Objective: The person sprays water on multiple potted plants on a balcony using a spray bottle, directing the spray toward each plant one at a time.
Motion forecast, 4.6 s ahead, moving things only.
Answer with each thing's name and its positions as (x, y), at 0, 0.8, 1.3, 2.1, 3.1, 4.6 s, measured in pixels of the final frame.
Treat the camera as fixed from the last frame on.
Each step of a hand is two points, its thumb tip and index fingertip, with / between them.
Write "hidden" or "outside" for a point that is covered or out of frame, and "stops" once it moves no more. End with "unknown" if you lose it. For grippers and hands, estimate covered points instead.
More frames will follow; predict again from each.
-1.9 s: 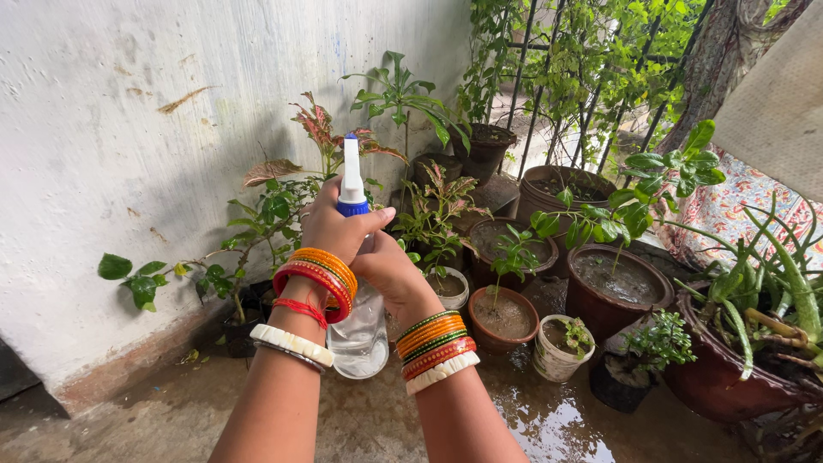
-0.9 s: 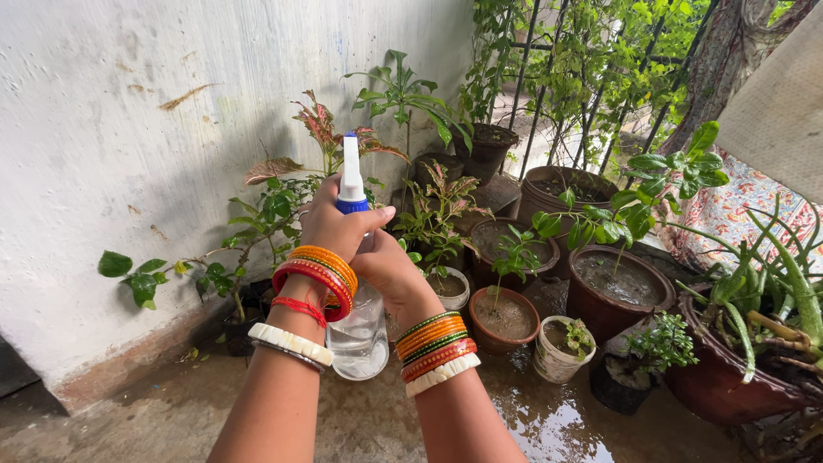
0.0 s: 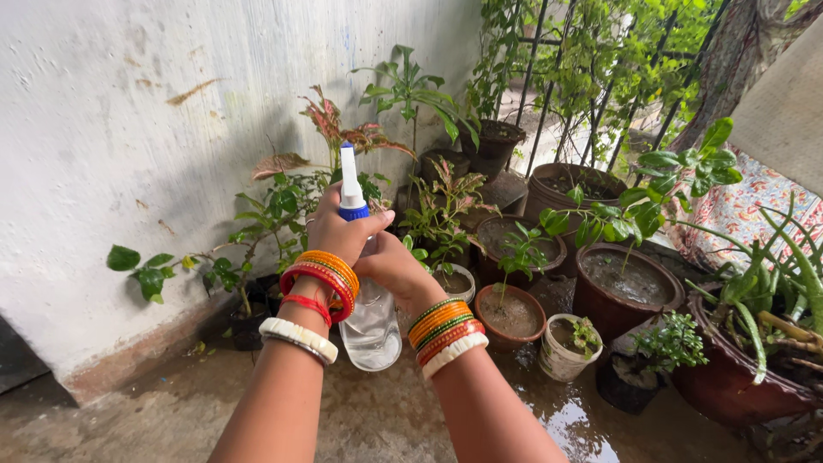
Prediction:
clear spray bottle with white and blue nozzle: (363, 268) (372, 292) (363, 313) (339, 333) (350, 354) (348, 321)
left hand: (387, 215)/(350, 187) (392, 252)/(367, 229) (383, 271)/(349, 251) (363, 286)/(329, 264) (377, 301)/(338, 277) (350, 273)/(337, 245)
right hand: (346, 269)/(342, 243) (352, 293)/(353, 266) (337, 295)/(347, 274) (314, 307)/(322, 290) (320, 324)/(361, 261) (333, 289)/(341, 258)

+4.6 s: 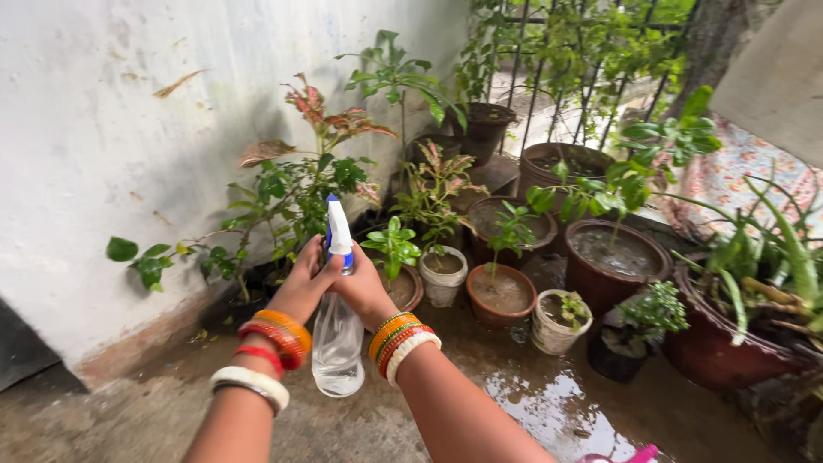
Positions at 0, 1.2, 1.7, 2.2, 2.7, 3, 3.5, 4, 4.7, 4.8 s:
clear spray bottle with white and blue nozzle: (338, 305) (339, 324) (341, 325) (343, 321) (349, 320) (349, 312) (346, 310) stops
left hand: (337, 259)/(325, 233) (364, 345)/(345, 297) (364, 349)/(345, 302) (356, 346)/(343, 306) (360, 346)/(350, 304) (360, 338)/(350, 292) (360, 338)/(350, 293) (356, 339)/(347, 296) stops
right hand: (322, 274)/(329, 246) (311, 288)/(326, 259) (318, 290)/(332, 258) (319, 287)/(335, 253) (327, 287)/(342, 253) (327, 277)/(341, 248) (325, 278)/(337, 248) (320, 278)/(330, 254) stops

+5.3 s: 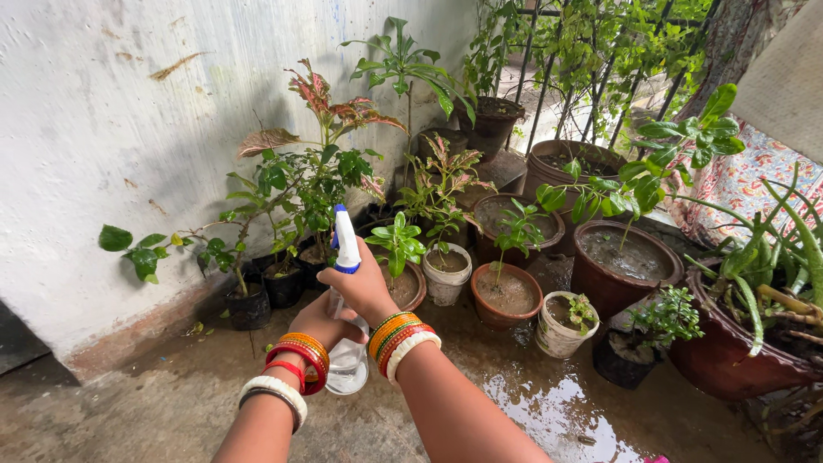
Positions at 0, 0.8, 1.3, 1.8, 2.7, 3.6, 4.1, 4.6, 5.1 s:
clear spray bottle with white and blue nozzle: (346, 309) (347, 311) (349, 316) (349, 316) (341, 325) (333, 337) (337, 330) (348, 273) (346, 277)
left hand: (357, 341)/(352, 294) (359, 341)/(354, 299) (361, 343)/(358, 302) (365, 336)/(354, 307) (358, 341)/(352, 308) (351, 350)/(340, 324) (355, 349)/(342, 315) (368, 281)/(340, 244) (365, 277)/(342, 243)
right hand: (322, 274)/(334, 245) (324, 277)/(340, 249) (324, 278)/(338, 259) (319, 280)/(334, 249) (314, 284)/(325, 255) (313, 297)/(319, 270) (317, 292)/(327, 264) (324, 239)/(339, 207) (325, 235)/(333, 215)

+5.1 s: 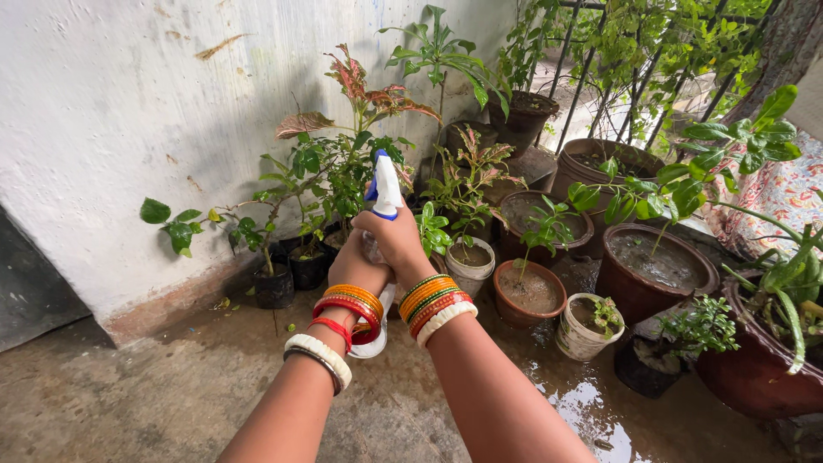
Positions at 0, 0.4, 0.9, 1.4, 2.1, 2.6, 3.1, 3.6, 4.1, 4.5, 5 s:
clear spray bottle with white and blue nozzle: (375, 261) (376, 264) (373, 264) (375, 273) (360, 287) (338, 300) (299, 339) (287, 341) (293, 341) (324, 315) (374, 281)
left hand: (394, 263)/(373, 227) (391, 261)/(372, 223) (388, 251)/(374, 224) (384, 259)/(374, 231) (370, 277)/(362, 247) (351, 290)/(342, 260) (312, 316)/(297, 302) (300, 319)/(284, 314) (305, 317)/(291, 316) (332, 291)/(318, 279) (396, 301)/(362, 255)
right hand: (358, 218)/(366, 198) (359, 217)/(368, 200) (357, 218)/(365, 204) (360, 221)/(369, 206) (343, 238)/(352, 233) (316, 252)/(324, 241) (271, 293)/(283, 275) (256, 303)/(266, 284) (260, 304)/(272, 281) (291, 274)/(300, 254) (353, 228)/(358, 226)

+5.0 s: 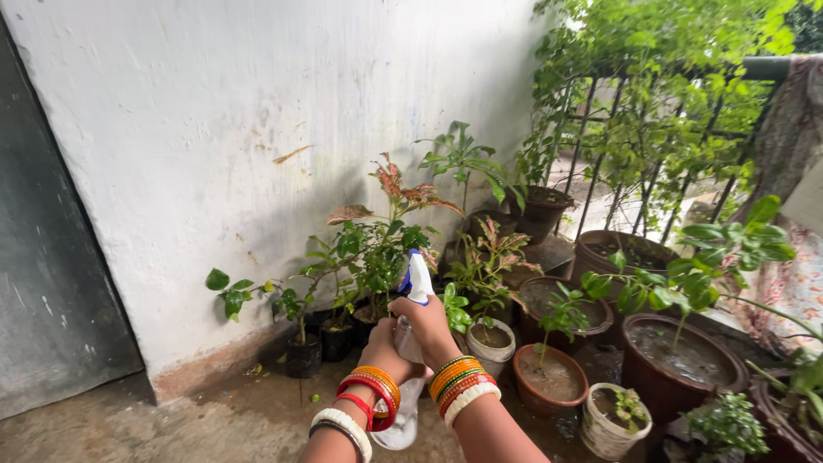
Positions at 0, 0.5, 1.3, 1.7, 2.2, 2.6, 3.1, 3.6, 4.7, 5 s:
clear spray bottle with white and blue nozzle: (408, 354) (414, 385) (420, 405) (421, 384) (438, 350) (452, 351) (454, 351) (438, 352) (484, 385) (484, 388)
left hand: (425, 374)/(397, 330) (434, 413)/(421, 365) (433, 431)/(415, 393) (425, 404)/(414, 367) (453, 369)/(434, 317) (470, 372)/(447, 317) (470, 361)/(447, 322) (444, 333)/(435, 326) (498, 407)/(480, 364) (497, 409)/(480, 377)
right hand: (393, 305)/(397, 305) (396, 340)/(402, 332) (405, 368)/(406, 361) (406, 351)/(407, 334) (424, 307)/(428, 302) (441, 302)/(444, 291) (437, 304)/(438, 295) (419, 305)/(422, 290) (472, 342)/(478, 328) (479, 340)/(490, 329)

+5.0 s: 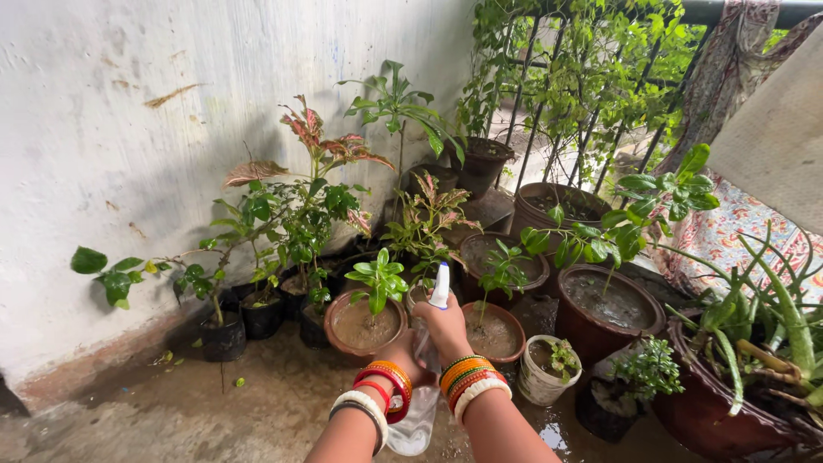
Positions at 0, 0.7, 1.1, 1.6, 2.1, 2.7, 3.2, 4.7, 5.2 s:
clear spray bottle with white and blue nozzle: (423, 359) (408, 387) (380, 401) (376, 397) (388, 382) (427, 320) (455, 333) (439, 346) (431, 354)
left hand: (437, 382)/(419, 347) (421, 409)/(407, 376) (389, 419)/(377, 384) (386, 416)/(373, 388) (402, 402)/(392, 367) (438, 350)/(411, 308) (477, 378)/(446, 321) (447, 347)/(443, 325) (440, 351)/(440, 325)
right hand: (417, 308)/(430, 294) (395, 332)/(406, 322) (362, 349)/(370, 337) (358, 347)/(370, 334) (375, 331)/(385, 320) (419, 272)/(428, 259) (446, 274)/(453, 261) (435, 294)/(442, 287) (429, 298)/(437, 293)

